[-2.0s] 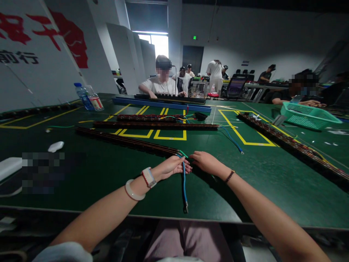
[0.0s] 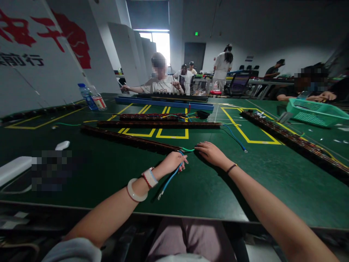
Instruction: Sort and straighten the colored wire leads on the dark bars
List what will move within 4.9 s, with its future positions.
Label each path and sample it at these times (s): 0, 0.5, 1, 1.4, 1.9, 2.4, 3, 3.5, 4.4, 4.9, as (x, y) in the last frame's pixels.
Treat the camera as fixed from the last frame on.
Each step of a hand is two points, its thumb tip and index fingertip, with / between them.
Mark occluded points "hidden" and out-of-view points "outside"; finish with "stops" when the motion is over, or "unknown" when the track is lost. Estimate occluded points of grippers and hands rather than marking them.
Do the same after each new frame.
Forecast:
left hand: (188, 157)/(187, 164) (190, 162)/(183, 164) (194, 166)/(185, 164) (193, 166)/(185, 164) (193, 165)/(185, 164) (190, 166)/(187, 168) (191, 162)/(186, 166) (191, 161)/(188, 164) (189, 158)/(183, 165) (191, 158)/(187, 164)
right hand: (200, 153)/(194, 149) (200, 152)/(194, 148) (200, 152)/(194, 147) (197, 152)/(192, 145) (198, 154)/(196, 152) (199, 150)/(193, 151) (195, 144)/(193, 144) (205, 149)/(201, 143) (185, 169)/(187, 145) (190, 161)/(193, 150)

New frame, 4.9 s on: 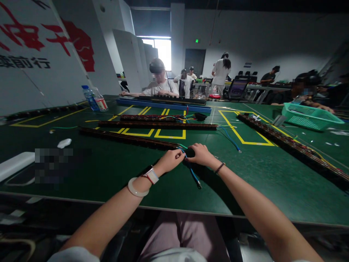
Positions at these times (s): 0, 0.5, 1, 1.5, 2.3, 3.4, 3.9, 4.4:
left hand: (185, 155)/(182, 161) (188, 154)/(189, 158) (189, 149)/(192, 153) (189, 152)/(193, 153) (187, 154)/(190, 157) (186, 152)/(183, 160) (187, 153)/(184, 156) (189, 152)/(185, 154)
right hand: (186, 159)/(189, 149) (190, 155)/(188, 152) (188, 157)/(188, 148) (193, 154)/(190, 155) (191, 143)/(188, 145) (198, 150)/(194, 147) (198, 151)/(193, 148) (198, 149)/(196, 145)

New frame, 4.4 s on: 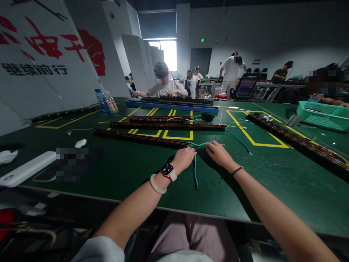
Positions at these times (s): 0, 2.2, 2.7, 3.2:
right hand: (207, 150)/(204, 146) (181, 183)/(176, 170) (180, 182)/(175, 170) (194, 156)/(193, 148)

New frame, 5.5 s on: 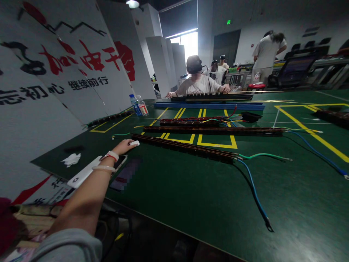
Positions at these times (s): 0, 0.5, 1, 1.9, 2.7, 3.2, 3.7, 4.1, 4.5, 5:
dark bar with green and blue leads: (183, 148) (183, 148) (183, 148) (183, 148) (183, 148) (183, 148) (183, 148) (185, 143) (187, 143) (189, 143)
white earbud case: (134, 143) (123, 140) (114, 148) (112, 151) (110, 150) (123, 143) (139, 135) stops
white earbud: hidden hidden (211, 210) (121, 147) hidden hidden hidden hidden hidden hidden
left hand: (138, 145)/(134, 143) (131, 143)/(125, 140) (118, 143)/(118, 145) (119, 156)/(113, 148) (119, 153)/(113, 144) unknown

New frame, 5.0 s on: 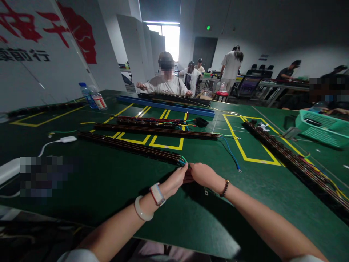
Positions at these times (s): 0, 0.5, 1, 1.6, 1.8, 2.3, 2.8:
dark bar with green and blue leads: (130, 148) (130, 147) (129, 148) (131, 148) (132, 149) (133, 147) (144, 140)
left hand: (189, 164)/(195, 167) (191, 169)/(194, 176) (192, 172)/(194, 173) (189, 173)/(187, 179) (185, 166)/(183, 168) (154, 157)/(154, 141) (166, 145)/(168, 137)
right hand: (192, 169)/(190, 170) (200, 160)/(195, 160) (197, 159)/(194, 158) (199, 170)/(195, 165) (201, 169)/(197, 165) (202, 169)/(197, 165) (204, 167)/(200, 164)

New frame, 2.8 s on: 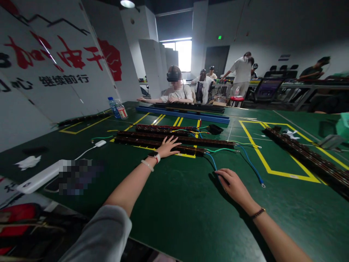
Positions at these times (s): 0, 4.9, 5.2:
dark bar with green and blue leads: (159, 146) (166, 139) (166, 139)
dark bar with red and blue leads: (310, 166) (205, 146) (151, 159)
left hand: (180, 152)/(182, 144) (164, 180)/(172, 172) (188, 221)/(200, 214)
right hand: (220, 178)/(215, 173) (248, 179)/(260, 174) (188, 171)/(198, 168)

